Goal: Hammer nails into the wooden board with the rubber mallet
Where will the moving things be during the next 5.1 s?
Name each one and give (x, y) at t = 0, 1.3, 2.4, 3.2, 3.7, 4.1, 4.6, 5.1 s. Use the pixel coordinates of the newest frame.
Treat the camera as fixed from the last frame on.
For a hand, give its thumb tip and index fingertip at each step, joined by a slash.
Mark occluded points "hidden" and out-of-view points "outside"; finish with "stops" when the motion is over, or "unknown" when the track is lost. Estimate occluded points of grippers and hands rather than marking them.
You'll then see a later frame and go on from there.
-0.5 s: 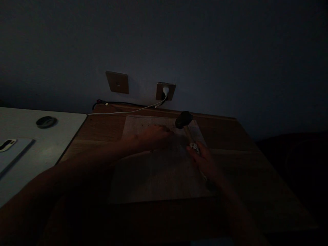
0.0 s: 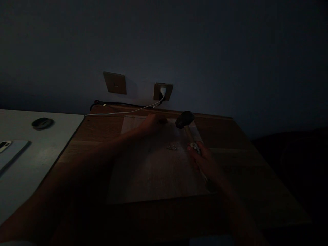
rubber mallet with black head: (192, 139) (182, 139) (187, 138) (173, 138) (197, 136) (196, 138) (185, 137) (178, 137)
left hand: (161, 125)/(166, 124) (163, 127)/(165, 119) (155, 126)/(158, 125) (158, 128)/(159, 116) (177, 150)/(176, 154) (169, 137)/(174, 140) (151, 125)/(154, 124) (149, 126)/(153, 124)
right hand: (188, 146)/(187, 149) (177, 145)/(179, 148) (182, 145)/(185, 149) (170, 144)/(172, 146) (190, 142)/(192, 145) (189, 144)/(191, 147) (181, 143)/(183, 147) (173, 143)/(176, 146)

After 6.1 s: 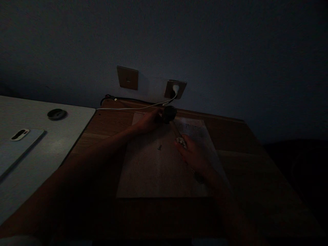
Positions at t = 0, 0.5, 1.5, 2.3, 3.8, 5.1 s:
rubber mallet with black head: (179, 136) (185, 136) (188, 135) (174, 134) (184, 136) (169, 134)
small metal nail: (160, 147) (160, 147) (160, 147) (160, 147) (161, 148) (151, 120)
left hand: (161, 124)/(165, 113) (162, 125)/(165, 117) (155, 122)/(158, 121) (157, 123)/(160, 111) (161, 156)/(161, 159) (151, 124)/(153, 114)
right hand: (174, 142)/(175, 143) (180, 142)/(181, 143) (183, 141)/(184, 145) (167, 141)/(169, 143) (178, 141)/(179, 143) (163, 140)/(164, 141)

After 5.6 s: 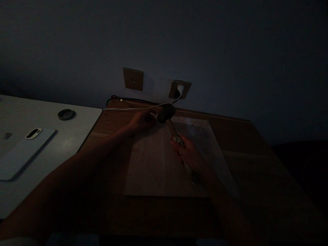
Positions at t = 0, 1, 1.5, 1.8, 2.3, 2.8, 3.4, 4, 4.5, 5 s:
rubber mallet with black head: (175, 135) (192, 161) (192, 161) (192, 161) (192, 161) (192, 161) (183, 159) (205, 158) stops
light wooden board: (176, 155) (176, 155) (186, 159) (228, 157) (244, 159) (196, 153) (181, 149) (177, 148) stops
left hand: (155, 124)/(157, 114) (139, 132)/(142, 126) (142, 162)/(158, 145) (195, 161)/(198, 146) (221, 170)/(220, 157) (152, 157)/(165, 149) (154, 172)/(162, 151) (152, 173)/(162, 153) (161, 112)/(162, 115) (158, 117)/(161, 119)
right hand: (170, 140)/(171, 141) (189, 166)/(188, 169) (226, 181)/(224, 171) unknown

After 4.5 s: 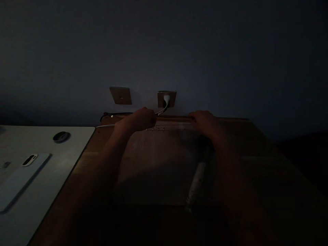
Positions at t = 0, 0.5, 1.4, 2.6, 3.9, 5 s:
left hand: (150, 124)/(153, 127) (149, 129)/(153, 130) (149, 127)/(156, 127) (156, 128)/(161, 131) (158, 128)/(162, 131) (172, 120)/(176, 124)
right hand: (192, 118)/(187, 119) (191, 129)/(190, 128) (188, 131)/(185, 132) (179, 130)/(175, 131) (177, 126)/(172, 125) (174, 124)/(169, 122)

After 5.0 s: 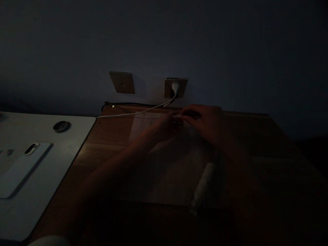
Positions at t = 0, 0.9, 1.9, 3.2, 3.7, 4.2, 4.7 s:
rubber mallet with black head: (211, 167) (211, 167) (211, 167) (211, 167) (211, 167) (211, 167) (201, 159)
light wooden board: (172, 158) (172, 158) (172, 158) (138, 165) (143, 166) (181, 172) (180, 173)
handful of small metal nails: (176, 122) (172, 122) (179, 155) stops
left hand: (180, 113)/(184, 117) (170, 108)/(171, 112) (169, 143)/(177, 139) (86, 187)/(88, 179) (98, 185)/(100, 168) (145, 200)/(154, 186) (178, 215)/(181, 176)
right hand: (183, 117)/(177, 115) (198, 99)/(190, 98) (222, 94)/(213, 90) (191, 195)/(191, 179) (201, 196)/(196, 181) (240, 190)/(224, 175) (194, 163)/(188, 166)

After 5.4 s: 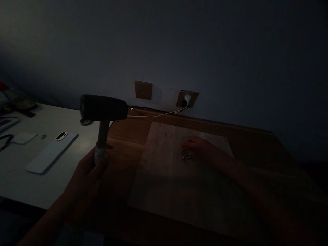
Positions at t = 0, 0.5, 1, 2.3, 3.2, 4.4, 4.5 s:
rubber mallet with black head: (102, 138) (124, 144) (138, 140) (148, 136) (146, 136) (154, 137) (154, 137)
left hand: (110, 151)/(111, 148) (118, 159)/(120, 155) (132, 152)/(132, 153) (143, 146)/(137, 148) (141, 146)/(137, 148) (149, 146)/(144, 145) (148, 146)/(143, 145)
right hand: (190, 149)/(182, 151) (168, 131)/(164, 130) (168, 134)/(163, 134) (182, 152)/(177, 155) (174, 136)/(169, 136) (185, 153)/(182, 153) (184, 151)/(179, 151)

